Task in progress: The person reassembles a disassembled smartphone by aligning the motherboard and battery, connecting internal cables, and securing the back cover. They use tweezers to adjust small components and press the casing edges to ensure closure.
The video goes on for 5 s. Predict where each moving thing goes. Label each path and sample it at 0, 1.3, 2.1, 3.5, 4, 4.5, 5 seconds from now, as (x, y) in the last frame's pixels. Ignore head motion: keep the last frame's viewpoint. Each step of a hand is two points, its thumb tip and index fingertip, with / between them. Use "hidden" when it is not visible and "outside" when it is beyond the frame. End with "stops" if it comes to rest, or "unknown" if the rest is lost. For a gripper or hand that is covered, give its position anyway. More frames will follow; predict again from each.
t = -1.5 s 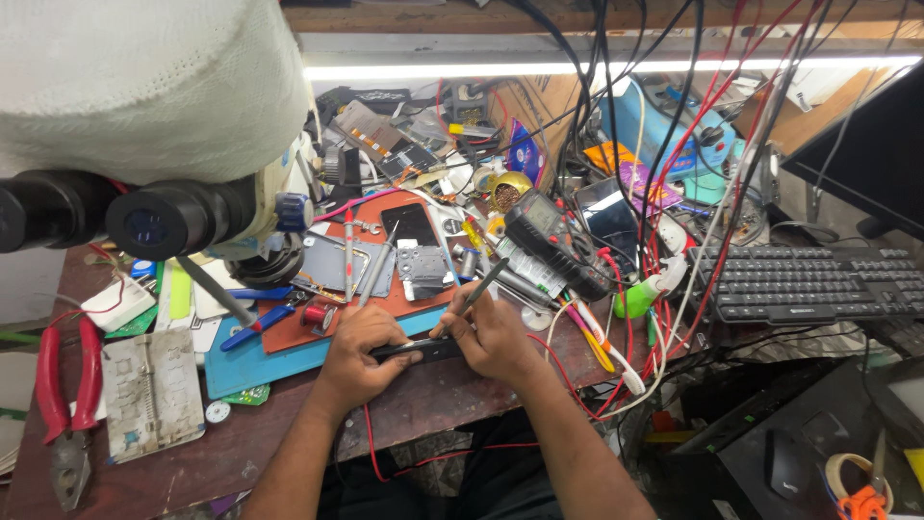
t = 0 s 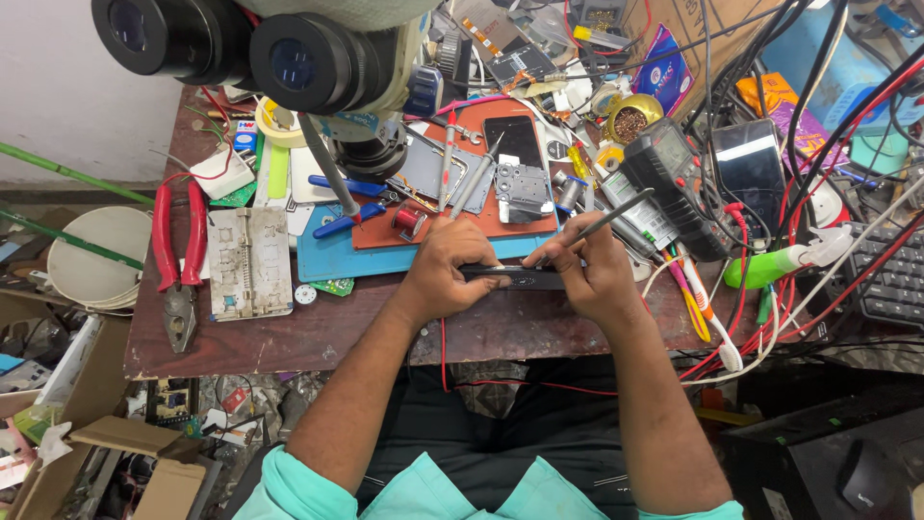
long metal tweezers: (595, 227) (594, 225) (660, 190) (576, 210) stops
right hand: (550, 245)/(566, 237) (551, 243)/(568, 233) (625, 227)/(645, 190) (538, 249)/(551, 227) stops

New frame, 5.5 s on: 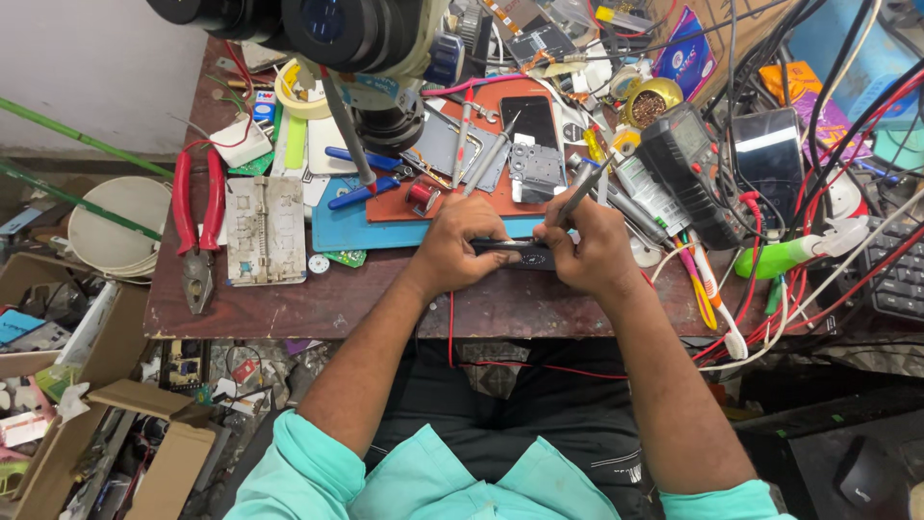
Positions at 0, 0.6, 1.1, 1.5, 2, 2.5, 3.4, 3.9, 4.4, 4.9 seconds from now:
long metal tweezers: (576, 198) (577, 198) (578, 199) (578, 199) (570, 204) (565, 202) (569, 199) (582, 199) (615, 178) hidden
right hand: (545, 225)/(553, 219) (549, 226)/(552, 222) (547, 226)/(553, 224) (547, 226)/(554, 225) (545, 223)/(548, 218) (544, 230)/(543, 227) (541, 230)/(547, 229) (552, 229)/(552, 224) (575, 200)/(577, 183) (609, 152)/(620, 132)

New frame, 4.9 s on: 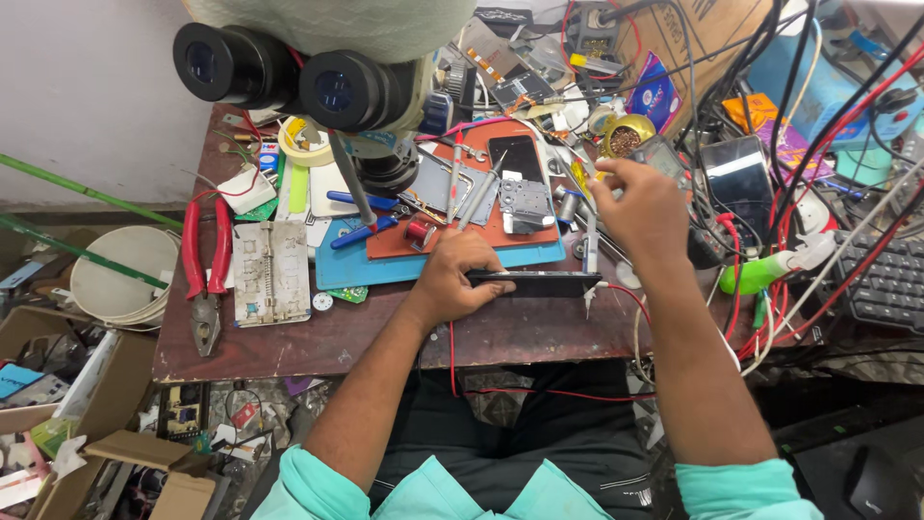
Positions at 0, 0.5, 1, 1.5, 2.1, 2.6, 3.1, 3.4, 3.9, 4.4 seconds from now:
black Vivo smartphone: (530, 283) (524, 281) (534, 276) (520, 266) (520, 269) (520, 269) (516, 270) (524, 268) (513, 271) (515, 268)
small red wire spool: (420, 233) (420, 233) (420, 233) (399, 227) (396, 233) (403, 265) (378, 318) (373, 328) (539, 184) (524, 199)
left hand: (511, 292)/(496, 279) (510, 291)/(497, 276) (511, 277)/(496, 260) (499, 261)/(486, 242) (502, 262)/(489, 242) (508, 249)/(511, 233) (503, 238)/(501, 237) (510, 240)/(503, 239) (503, 241)/(499, 236) (517, 225)/(518, 191)
right hand: (592, 183)/(601, 164) (582, 264)/(579, 257) (637, 265)/(632, 255) (580, 235)/(573, 221) (555, 285)/(559, 280) (536, 257)/(537, 247) (524, 249)/(523, 239) (375, 357)/(380, 317) (517, 195)/(528, 167) (519, 216)/(538, 177)

